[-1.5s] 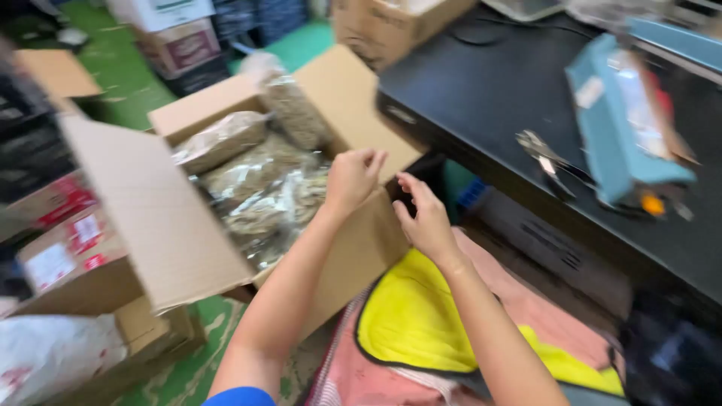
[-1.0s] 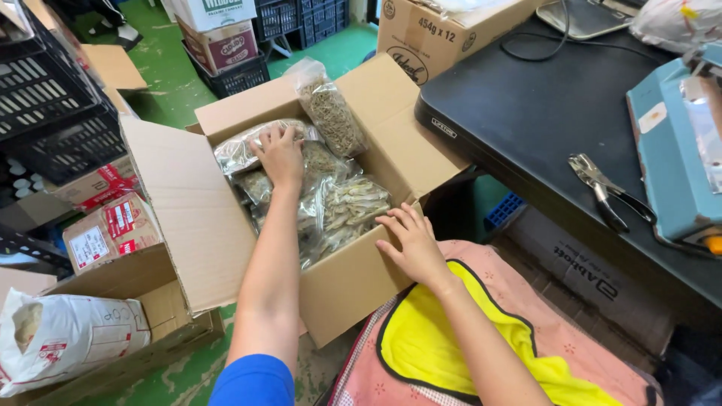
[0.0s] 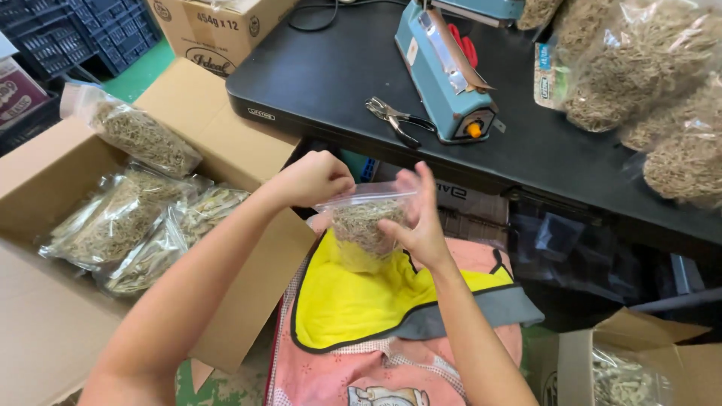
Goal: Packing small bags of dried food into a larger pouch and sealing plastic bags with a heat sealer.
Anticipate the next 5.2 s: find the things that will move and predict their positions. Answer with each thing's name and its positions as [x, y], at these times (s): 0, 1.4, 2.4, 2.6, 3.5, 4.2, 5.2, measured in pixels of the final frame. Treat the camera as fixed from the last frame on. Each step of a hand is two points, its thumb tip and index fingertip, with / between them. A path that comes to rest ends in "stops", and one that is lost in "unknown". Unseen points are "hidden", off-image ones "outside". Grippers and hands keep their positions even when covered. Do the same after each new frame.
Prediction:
clear zip bag of small dried fish: [365, 226] [399, 206] [377, 208] [366, 217] [363, 205] [363, 234] [372, 227]
yellow and grey cloth: [389, 299] [389, 299] [366, 277] [365, 276] [377, 284] [369, 281] [378, 279]
left hand: [352, 184]/[353, 191] [380, 173]/[376, 176] [368, 157]/[365, 163] [376, 154]/[370, 162] [350, 154]/[333, 139] [386, 161]/[390, 153] [373, 186]/[378, 178]
right hand: [376, 223]/[423, 164] [528, 260]/[520, 248] [375, 213]/[382, 195] [367, 194]/[377, 182] [403, 224]/[411, 208] [380, 216]/[379, 204] [384, 198]/[382, 173]

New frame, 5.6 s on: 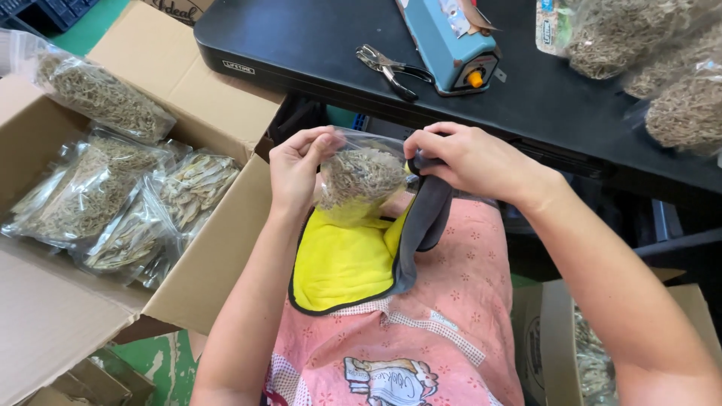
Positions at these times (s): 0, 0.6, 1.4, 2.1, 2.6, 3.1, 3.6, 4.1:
clear zip bag of small dried fish: [359, 178] [377, 178] [385, 179] [376, 186] [383, 187] [373, 190] [333, 240] [340, 241]
yellow and grey cloth: [372, 248] [402, 245] [427, 251] stops
left hand: [329, 133]/[333, 125] [344, 141]/[349, 135] [350, 145]/[353, 135] [350, 148]/[351, 140] [383, 196]/[375, 137] [387, 175]/[382, 158] [354, 199]/[334, 176] [353, 250]/[361, 217]
right hand: [422, 173]/[414, 151] [501, 196]/[503, 163] [444, 128]/[446, 106] [358, 140]/[352, 140] [429, 196]/[410, 131] [380, 172]/[387, 152] [361, 201]/[366, 203] [372, 207]/[376, 218]

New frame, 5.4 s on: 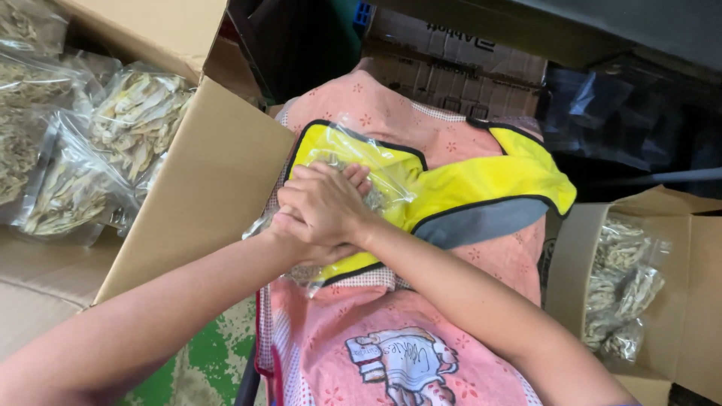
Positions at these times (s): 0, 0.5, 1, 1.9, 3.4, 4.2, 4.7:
clear zip bag of small dried fish: [338, 203] [343, 211] [341, 208] [340, 207] [355, 215] outside outside
left hand: [294, 206]/[319, 189] [363, 253]/[366, 188] [366, 254]/[370, 186] [368, 251]/[374, 184] [383, 238]/[379, 171] outside outside
right hand: [275, 217]/[292, 212] [373, 172]/[372, 147] [408, 198]/[397, 190] [379, 176]/[382, 170] [388, 173]/[391, 178] unknown

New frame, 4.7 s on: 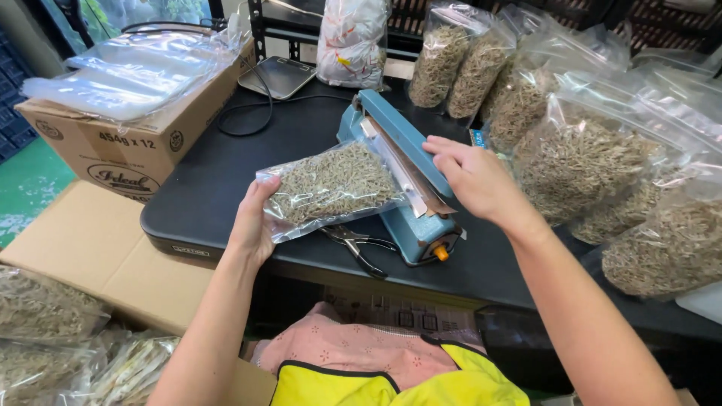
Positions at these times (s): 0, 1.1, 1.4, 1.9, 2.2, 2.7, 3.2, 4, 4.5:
clear zip bag of small dried fish: [333, 186] [324, 186] [324, 184] [327, 184] [328, 181] [334, 180] [338, 183] [519, 291] outside
blue heat sealer lever arm: [404, 141] [398, 145] [398, 144] [398, 147] [395, 146] [395, 145] [401, 146] [412, 120] [412, 120]
left hand: [276, 180]/[274, 175] [278, 177]/[274, 169] [278, 177]/[274, 169] [277, 177]/[274, 169] [276, 178]/[274, 171] [274, 178]/[273, 172] [274, 179]/[274, 174] [370, 299]/[331, 248] [622, 307]/[593, 246]
right hand: [440, 157]/[420, 147] [434, 169]/[418, 153] [435, 169]/[417, 152] [433, 173]/[414, 157] [434, 174]/[413, 161] [437, 171]/[416, 167] [438, 170]/[418, 168] [464, 315]/[457, 264] [636, 266]/[677, 248]

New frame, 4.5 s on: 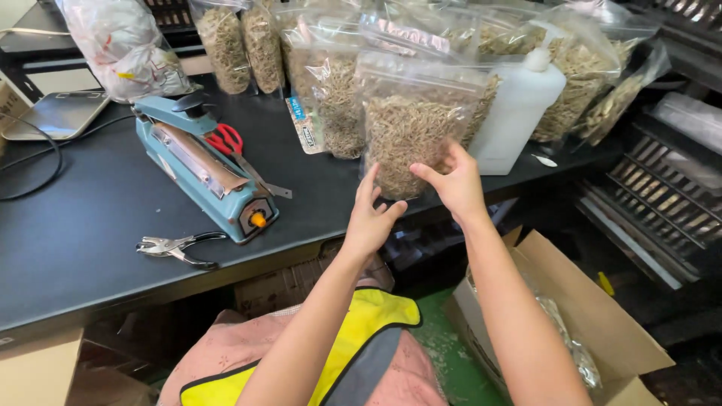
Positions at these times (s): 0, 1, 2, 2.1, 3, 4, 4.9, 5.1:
clear zip bag of small dried fish: [415, 130] hidden [381, 193] stops
clear zip bag of small dried fish: outside outside [168, 348] [198, 357] [216, 387] [219, 344] [235, 363] [229, 366]
yellow and grey cloth: [350, 350] [350, 350] [350, 350] [350, 350] [350, 350] [312, 373] [261, 402] [265, 396]
left hand: [404, 201]/[376, 163] outside outside outside/[89, 377] [175, 371]/[178, 371] [160, 354]/[167, 358] [178, 326]/[180, 333] [171, 325]/[175, 324]
right hand: [409, 164]/[432, 138] outside outside/[137, 363] outside/[181, 356] [171, 401]/[179, 384] [400, 304]/[390, 286] outside/[143, 386] [177, 385]/[152, 364]

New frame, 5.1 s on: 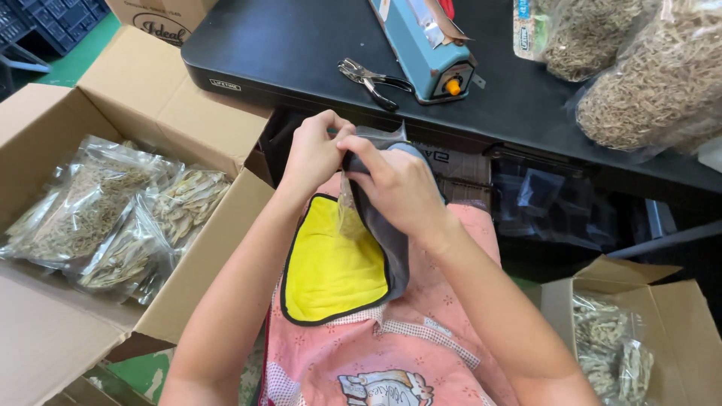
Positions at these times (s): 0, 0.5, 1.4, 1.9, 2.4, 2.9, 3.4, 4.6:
clear zip bag of small dried fish: [350, 203] [354, 202] [395, 190] [346, 216] [341, 218] [345, 222] [339, 198] [364, 203]
yellow and grey cloth: [350, 248] [362, 250] [340, 270] [356, 252] [357, 249] [358, 250] [351, 251] [384, 265]
left hand: [351, 131]/[351, 135] [358, 161]/[359, 151] [414, 169]/[418, 164] [356, 173]/[355, 159] [348, 164]/[350, 156] [349, 166]/[354, 161] [328, 159]/[333, 157] [329, 165]/[332, 166]
right hand: [349, 171]/[346, 141] [367, 166]/[349, 133] [332, 238]/[330, 235] [367, 160]/[354, 134] [360, 163]/[348, 133] [357, 163]/[342, 123] [364, 177]/[351, 137] [463, 213]/[459, 156]

